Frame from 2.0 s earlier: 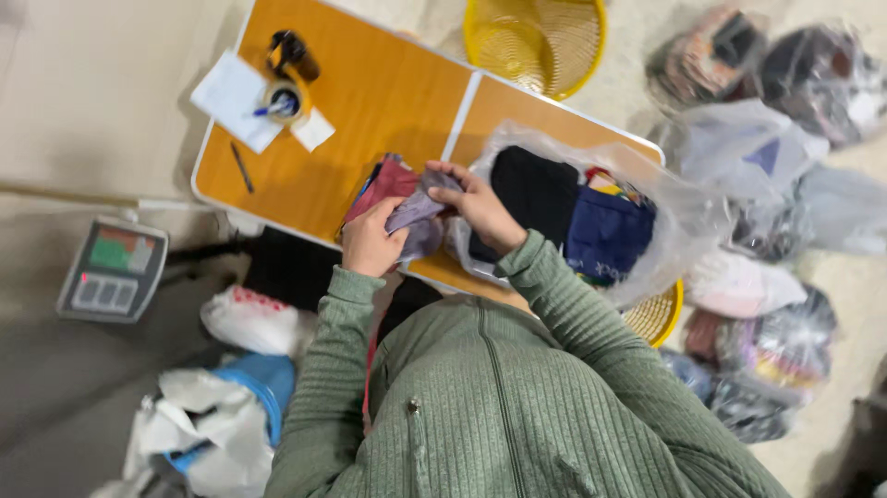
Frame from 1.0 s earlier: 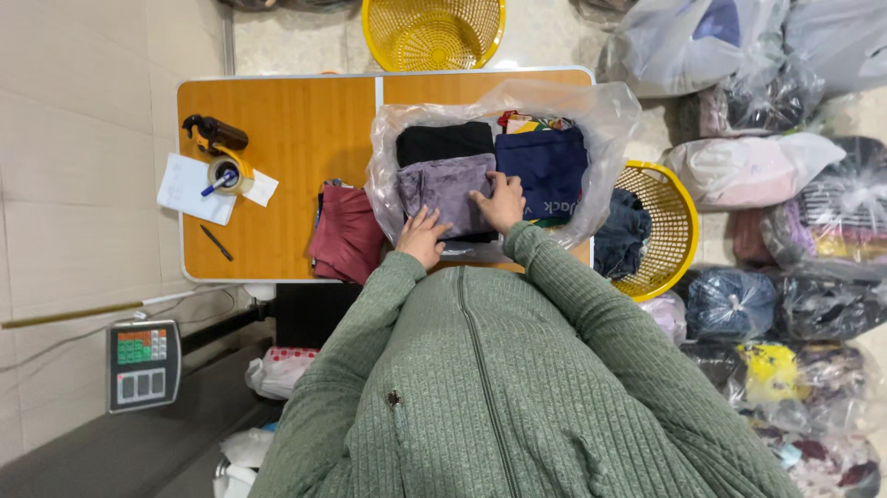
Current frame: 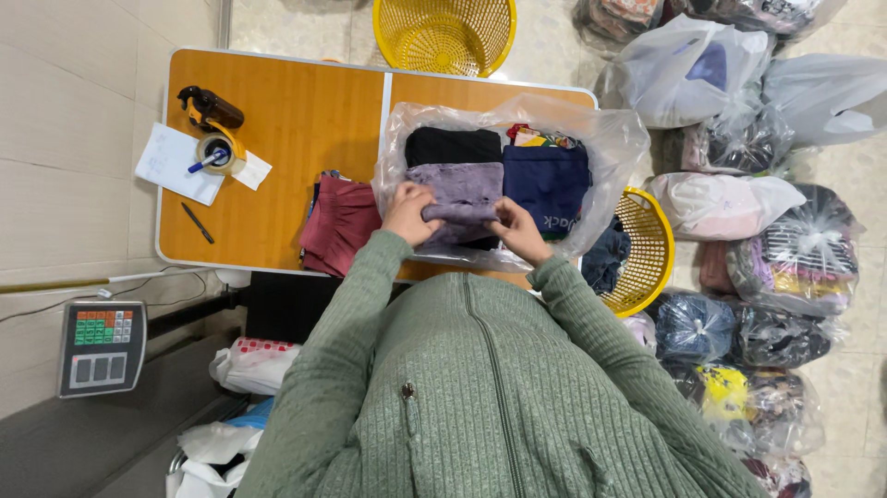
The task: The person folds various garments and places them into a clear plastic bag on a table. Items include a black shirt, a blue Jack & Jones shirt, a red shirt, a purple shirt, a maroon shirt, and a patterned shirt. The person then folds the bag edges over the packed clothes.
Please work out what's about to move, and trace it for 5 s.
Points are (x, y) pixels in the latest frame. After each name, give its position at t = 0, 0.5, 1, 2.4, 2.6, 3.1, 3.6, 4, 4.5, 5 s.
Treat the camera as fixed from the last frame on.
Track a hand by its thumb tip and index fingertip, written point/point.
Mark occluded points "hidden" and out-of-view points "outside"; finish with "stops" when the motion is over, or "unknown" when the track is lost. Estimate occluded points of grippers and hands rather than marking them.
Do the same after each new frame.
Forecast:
purple folded garment: (456, 195) (453, 197) (449, 202) (530, 196) (522, 198) stops
left hand: (441, 224)/(435, 201) (446, 217)/(435, 210) (421, 198)/(389, 180) (518, 185)/(527, 153) (502, 208)/(514, 195) (499, 240)/(507, 219) (451, 256)/(450, 229) (352, 264)/(344, 245) (320, 294)/(303, 277) (314, 282)/(297, 262)
right hand: (485, 223)/(489, 215) (485, 219)/(495, 212) (479, 200)/(506, 182) (517, 226)/(517, 235) (529, 233)/(517, 239) (508, 248)/(515, 219) (461, 229)/(487, 191) (344, 250)/(339, 208) (329, 270)/(315, 256) (330, 249)/(306, 241)

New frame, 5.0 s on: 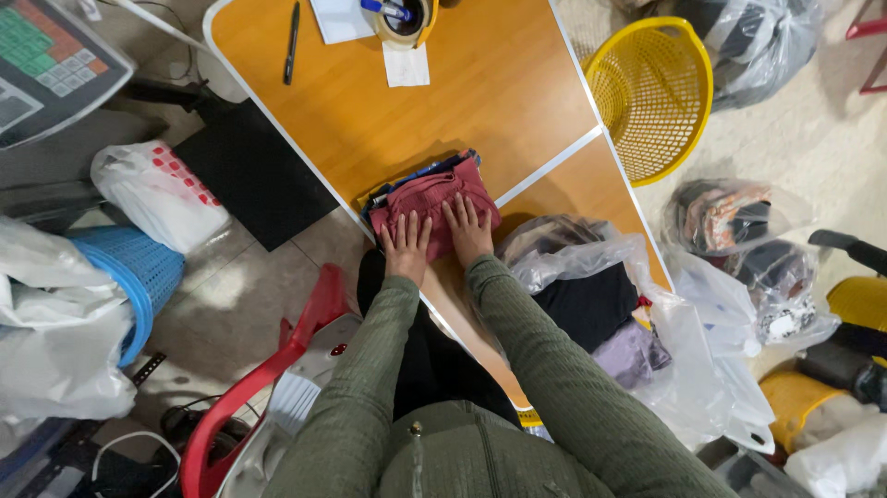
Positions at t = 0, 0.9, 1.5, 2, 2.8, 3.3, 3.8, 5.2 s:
maroon folded garment: (434, 208) (433, 200) (506, 250) (607, 365) (622, 324) (622, 335) (607, 323) (618, 345)
left hand: (422, 249)/(428, 219) (410, 234)/(421, 206) (497, 275)/(512, 262) (641, 372)/(643, 360) (624, 297)/(621, 297) (643, 309)/(647, 313) (585, 365)/(624, 334) (554, 372)/(554, 365)
right hand: (458, 230)/(446, 202) (462, 214)/(457, 208) (564, 286)/(567, 270) (653, 411)/(656, 398) (613, 378)/(617, 369) (606, 371)/(622, 359) (620, 343)/(648, 348) (597, 351)/(648, 343)

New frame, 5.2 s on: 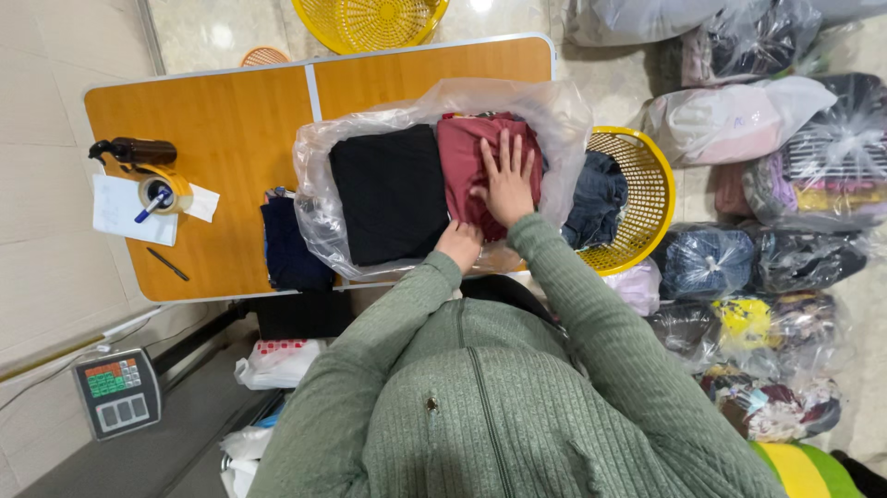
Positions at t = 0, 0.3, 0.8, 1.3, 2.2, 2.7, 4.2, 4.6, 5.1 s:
navy and cartoon-print garment bundle: (294, 242) (294, 242) (294, 242) (294, 242) (294, 242) (294, 242) (296, 228) (332, 177) (414, 131)
left hand: (475, 243)/(474, 238) (468, 254)/(467, 248) (445, 223)/(439, 183) (431, 228)/(413, 188) (323, 261)/(297, 238) (316, 261)/(301, 238) (270, 231)/(274, 213) (293, 179)/(297, 151) (375, 183)/(360, 96)
right hand: (472, 192)/(485, 139) (484, 225)/(491, 160) (476, 224)/(482, 166) (430, 247)/(443, 180) (322, 260)/(298, 227) (322, 253)/(305, 236) (328, 234)/(307, 212) (371, 181)/(355, 146) (460, 106)/(452, 75)

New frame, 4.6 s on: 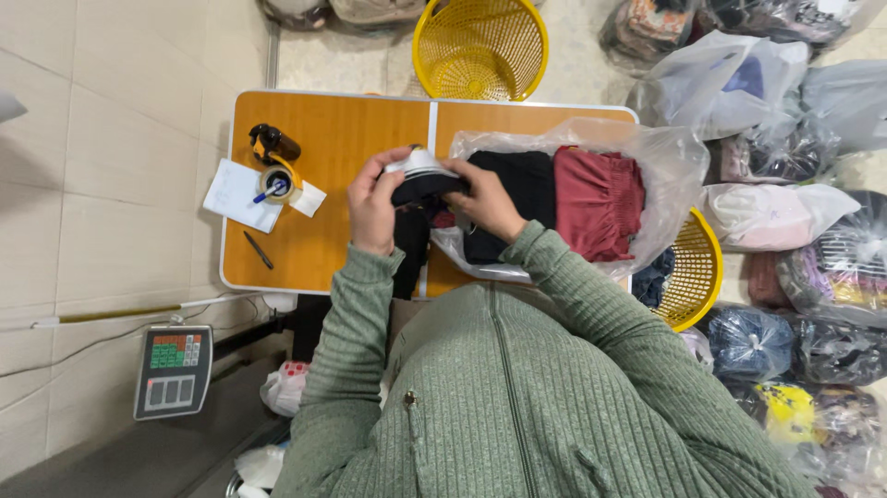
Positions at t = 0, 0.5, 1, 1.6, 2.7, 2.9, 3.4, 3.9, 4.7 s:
navy and cartoon-print garment bundle: (423, 185) (502, 146) (517, 155) (516, 177) (514, 201) (529, 170) (507, 195) (502, 202) (502, 209)
left hand: (397, 176)/(406, 155) (471, 180)/(478, 109) (494, 153)/(489, 137) (493, 181)/(491, 164) (501, 186)/(501, 173) (504, 159)/(510, 139) (476, 240)/(480, 221) (471, 243)/(459, 240) (479, 212)/(467, 211)
right hand: (450, 197)/(443, 166) (544, 136)/(542, 112) (564, 143)/(559, 126) (554, 146)/(563, 136) (563, 174)/(556, 163) (574, 158)/(568, 142) (529, 252)/(532, 238) (526, 250)/(543, 232) (528, 249)/(541, 235)

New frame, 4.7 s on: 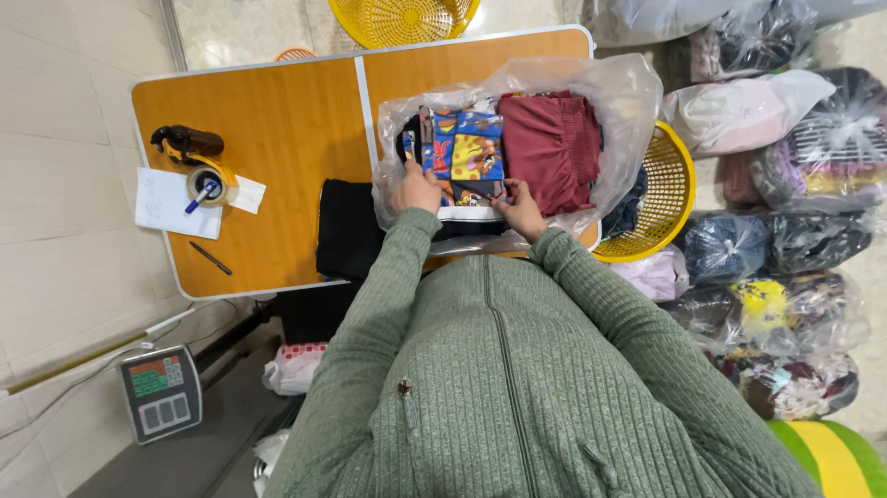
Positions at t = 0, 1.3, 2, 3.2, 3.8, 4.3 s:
navy and cartoon-print garment bundle: (460, 160) (433, 181) stops
left hand: (431, 174)/(419, 174) (456, 190)/(456, 148) (455, 231)/(450, 182) (448, 226)/(446, 187) (382, 255)/(357, 224) (320, 315)/(292, 297)
right hand: (492, 202)/(505, 183) (474, 185)/(465, 136) (476, 237)/(465, 172) (473, 230)/(455, 173) (394, 255)/(380, 196) (300, 324)/(275, 311)

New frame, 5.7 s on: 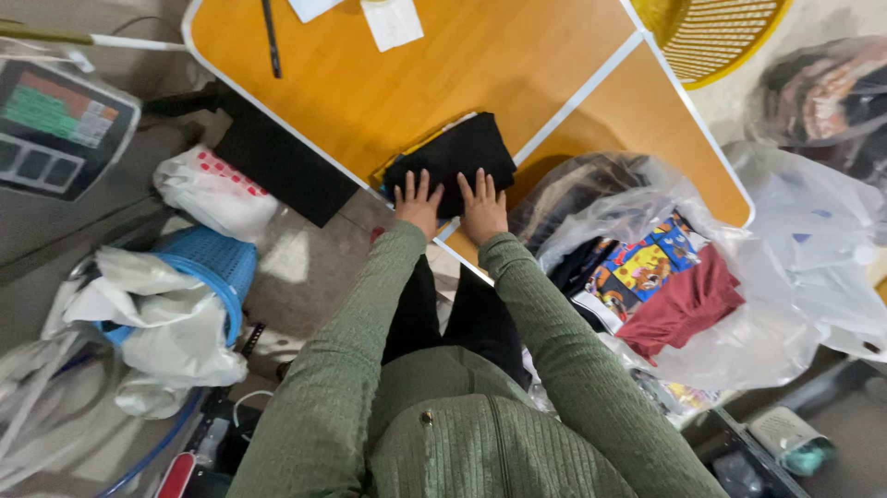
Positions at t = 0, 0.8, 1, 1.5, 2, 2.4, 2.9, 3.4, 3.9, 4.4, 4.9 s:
black folded garment: (449, 163) (448, 166) (458, 163) (642, 134) (616, 215) (602, 200) (593, 182) (584, 173) (601, 174) (624, 181) (667, 172)
left hand: (432, 214)/(439, 184) (412, 186)/(420, 173) (439, 190)/(446, 168) (728, 271)/(785, 266) (637, 325)/(662, 322) (651, 274)/(664, 261) (637, 279)/(684, 266) (601, 238)/(625, 235) (629, 272)/(654, 245) (723, 300)/(735, 283) (778, 271)/(817, 269)
right hand: (465, 216)/(461, 177) (508, 164)/(500, 153) (550, 170)/(541, 156) (876, 312)/outside (717, 379)/(717, 359) (708, 335)/(710, 319) (653, 299)/(681, 274) (648, 297)/(663, 270) (675, 298)/(688, 283) (716, 316)/(772, 297) (811, 319)/(840, 311)

